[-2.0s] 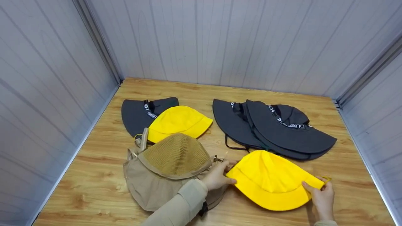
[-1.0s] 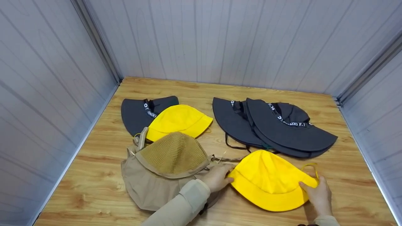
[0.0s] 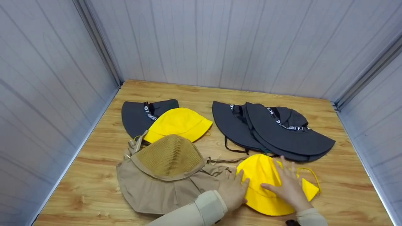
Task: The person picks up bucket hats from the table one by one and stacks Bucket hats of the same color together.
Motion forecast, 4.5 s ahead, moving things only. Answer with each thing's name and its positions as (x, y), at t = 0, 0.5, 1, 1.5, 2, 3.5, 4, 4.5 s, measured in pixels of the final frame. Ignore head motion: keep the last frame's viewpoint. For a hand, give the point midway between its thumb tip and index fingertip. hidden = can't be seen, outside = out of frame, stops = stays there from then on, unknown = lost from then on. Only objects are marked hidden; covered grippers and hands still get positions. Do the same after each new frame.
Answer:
yellow bucket hat with green sprout: (179, 124) (179, 124) (179, 124) (179, 124) (180, 124) (190, 103) (209, 105) hidden
left hand: (246, 188) (244, 191) (241, 174) (181, 124) (152, 133) (164, 110) (177, 111) unknown
right hand: (265, 170) (245, 174) (244, 175) (244, 175) (244, 174) (246, 173) (251, 162) unknown

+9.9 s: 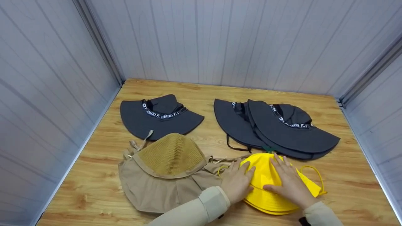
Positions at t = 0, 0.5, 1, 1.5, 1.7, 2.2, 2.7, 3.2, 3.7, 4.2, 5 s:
pair of stacked dark grey bucket hats: (290, 129) (290, 129) (290, 129) (290, 129) (290, 129) (290, 129) (290, 129) (285, 130) (286, 128) (289, 127) (277, 129)
right hand: (265, 171) (259, 172) (259, 172) (258, 172) (258, 172) (268, 164) (296, 150) (303, 148) (301, 143) (302, 137) (290, 134)

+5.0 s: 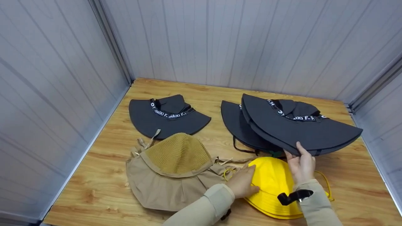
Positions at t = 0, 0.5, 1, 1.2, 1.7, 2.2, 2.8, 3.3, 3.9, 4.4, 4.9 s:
pair of stacked dark grey bucket hats: (296, 126) (280, 126) (263, 127) (263, 127) (256, 129) (258, 129) (270, 123) (274, 119) (270, 123) (267, 124) (265, 125)
dark grey bucket hat: (237, 126) (237, 126) (237, 126) (237, 126) (237, 126) (237, 126) (237, 126) (237, 126) (237, 126) (251, 134) (264, 142)
left hand: (256, 174) (236, 137) (235, 127) (234, 127) (232, 129) (232, 130) (233, 115) (231, 110) (232, 114) (230, 120) (231, 125)
right hand: (298, 138) (287, 142) (275, 144) (275, 143) (277, 142) (285, 139) (298, 131) (296, 127) (296, 134) (295, 135) (293, 139)

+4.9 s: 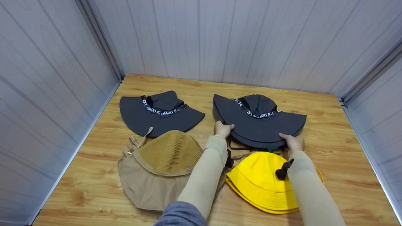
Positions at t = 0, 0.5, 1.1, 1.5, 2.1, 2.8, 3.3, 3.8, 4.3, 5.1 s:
pair of stacked dark grey bucket hats: (258, 120) (254, 120) (245, 123) (238, 126) (235, 126) stops
left hand: (225, 121) (222, 117) (204, 117) (200, 119) (200, 126) (200, 126) (200, 126) (190, 118) (139, 112) (140, 126)
right hand: (286, 133) (283, 130) (278, 131) (274, 132) (268, 136) stops

